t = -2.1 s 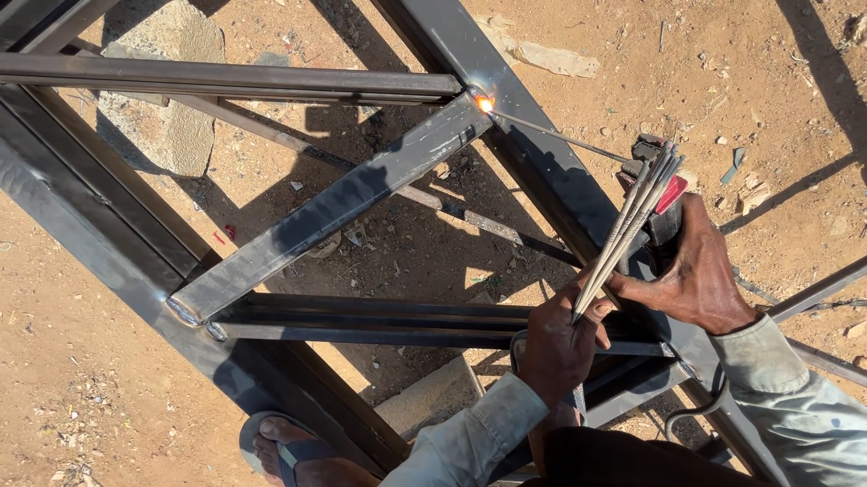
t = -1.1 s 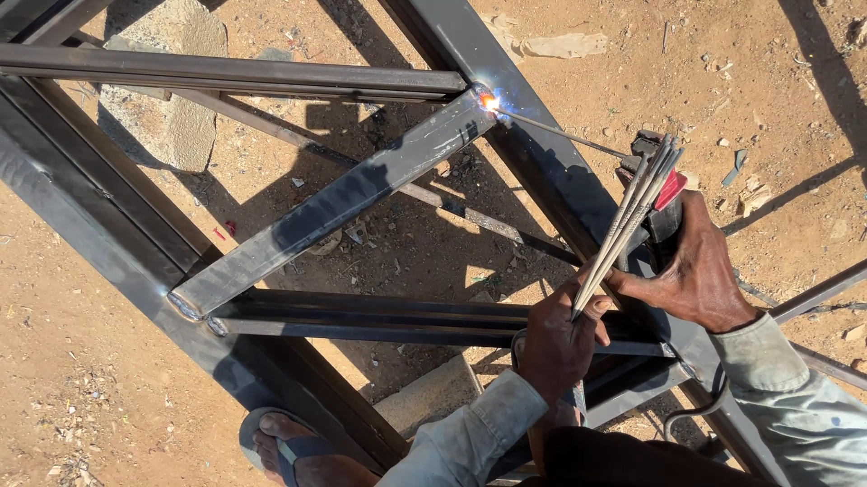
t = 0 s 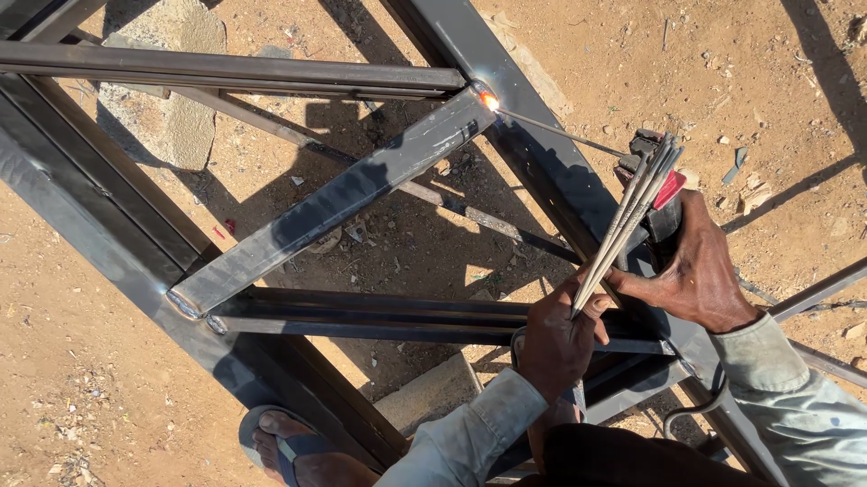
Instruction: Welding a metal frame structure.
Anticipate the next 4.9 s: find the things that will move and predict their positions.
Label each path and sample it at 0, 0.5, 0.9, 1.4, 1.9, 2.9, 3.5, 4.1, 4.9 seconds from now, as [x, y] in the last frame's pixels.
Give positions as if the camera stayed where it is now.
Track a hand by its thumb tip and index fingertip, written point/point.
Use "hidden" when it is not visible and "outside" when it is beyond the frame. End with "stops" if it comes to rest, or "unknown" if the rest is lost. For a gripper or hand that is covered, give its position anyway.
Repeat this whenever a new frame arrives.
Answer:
left hand: [607, 299]/[607, 283] [604, 297]/[604, 292] [602, 297]/[603, 272] [603, 297]/[603, 273] [604, 299]/[605, 266] [602, 296]/[603, 272] [602, 294]/[604, 267] [602, 294]/[602, 266] [600, 295]/[600, 275]

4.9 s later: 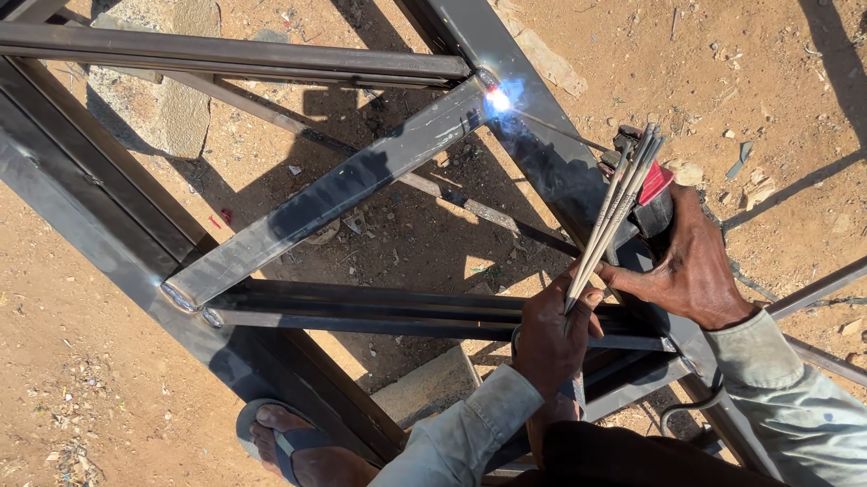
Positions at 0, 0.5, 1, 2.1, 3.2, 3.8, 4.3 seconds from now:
red and black electrode holder: [653, 195] [650, 196] [647, 199] [627, 206] [534, 199] [510, 198] [517, 186]
bundle of welding rods: [611, 219] [609, 219] [607, 221] [179, 129] hidden [467, 267] [471, 254]
left hand: [601, 292]/[601, 271] [599, 292]/[598, 261] [599, 291]/[596, 264] [348, 199]/[361, 195] unknown
right hand: [600, 276]/[656, 183] [599, 275]/[653, 183] [596, 275]/[652, 184] [586, 277]/[627, 180] [551, 229]/[573, 190] [529, 229]/[549, 189] [534, 217]/[551, 177]

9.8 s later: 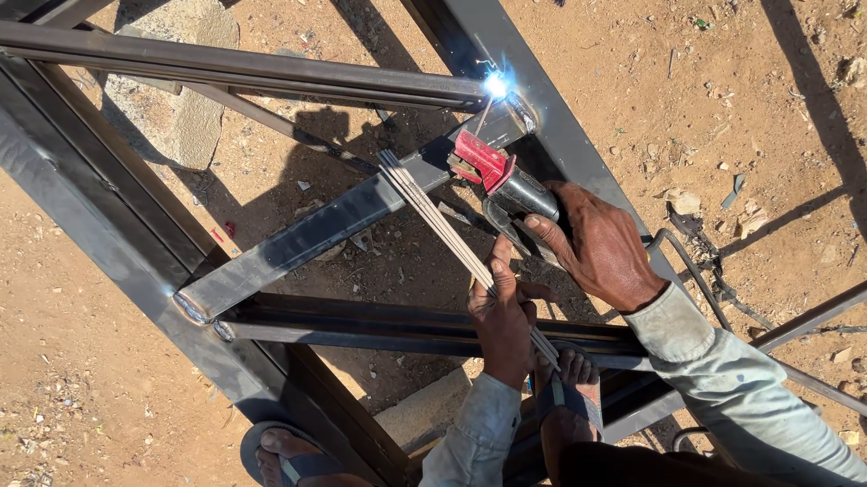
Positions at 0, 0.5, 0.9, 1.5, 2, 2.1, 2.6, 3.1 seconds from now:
red and black electrode holder: [509, 185] [508, 182] [496, 199] [500, 185] [500, 180] [500, 181] [499, 180] [494, 176]
bundle of welding rods: [467, 257] [465, 254] [450, 269] [457, 257] [455, 254] stops
left hand: [497, 262]/[509, 235] [498, 265]/[509, 234] [486, 275]/[497, 241] [489, 268]/[499, 239] [490, 266]/[500, 236] [489, 267]/[498, 236] [487, 268]/[496, 237] [484, 268]/[489, 238]
right hand: [530, 222]/[551, 191] [531, 219]/[551, 191] [534, 241]/[540, 187] [531, 231]/[541, 183] [530, 229]/[542, 180] [529, 229]/[541, 181] [528, 228]/[538, 181] [523, 224]/[538, 178]

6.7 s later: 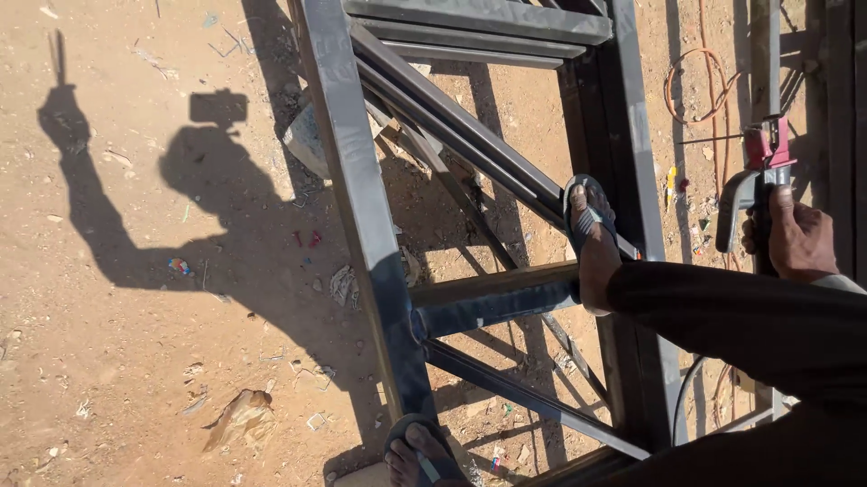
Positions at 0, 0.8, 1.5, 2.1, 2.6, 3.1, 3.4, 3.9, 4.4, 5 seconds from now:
red and black electrode holder: [767, 176] [687, 164] [677, 151] hidden hidden [610, 44] [554, 155] [475, 233] [464, 228] [447, 240]
bundle of welding rods: hidden hidden hidden [283, 407] [566, 81] outside [532, 161] [494, 305] [477, 299] [442, 337]
left hand: [229, 152]/[238, 156] [178, 250]/[192, 254] outside [320, 481]/[310, 454] [612, 178]/[526, 153] outside [469, 224]/[494, 175] [450, 313]/[471, 274] [425, 319]/[455, 259] [410, 319]/[441, 283]
right hand: [773, 189]/[755, 229] [721, 172]/[703, 203] [705, 157]/[666, 164] unknown

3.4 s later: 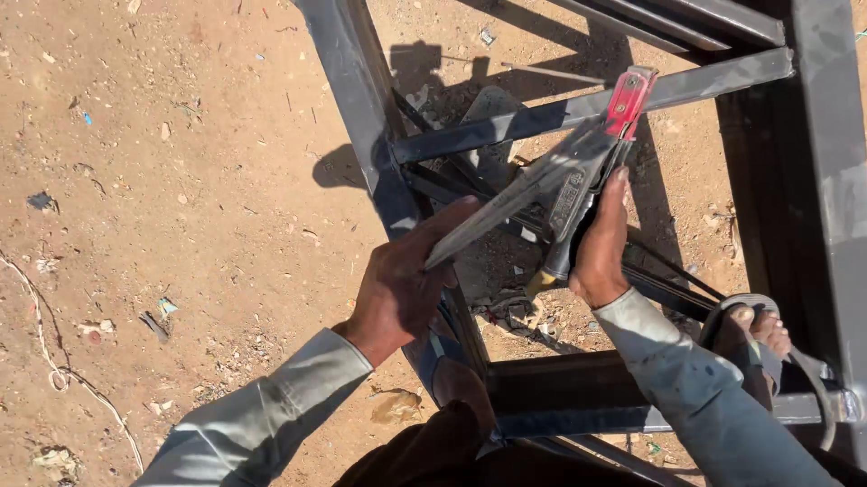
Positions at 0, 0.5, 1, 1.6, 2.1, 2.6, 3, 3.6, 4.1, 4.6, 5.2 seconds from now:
red and black electrode holder: [596, 169] [520, 251] [506, 246] [486, 259] [491, 261] [475, 265] stops
bundle of welding rods: [515, 196] [509, 333] [494, 325] [452, 358] [471, 356] [475, 363] [474, 361] [468, 360] stops
left hand: [447, 262]/[468, 215] [465, 336]/[483, 301] [444, 338]/[468, 285] [424, 337]/[457, 307] [451, 334]/[467, 305] [452, 337]/[465, 314] [457, 337]/[457, 318] stops
right hand: [622, 176]/[575, 171] [535, 267]/[521, 290] [519, 259]/[494, 285] [502, 268]/[483, 295] [498, 275]/[480, 299] [488, 277]/[469, 292] [483, 279]/[468, 294] [483, 280]/[463, 288] stops

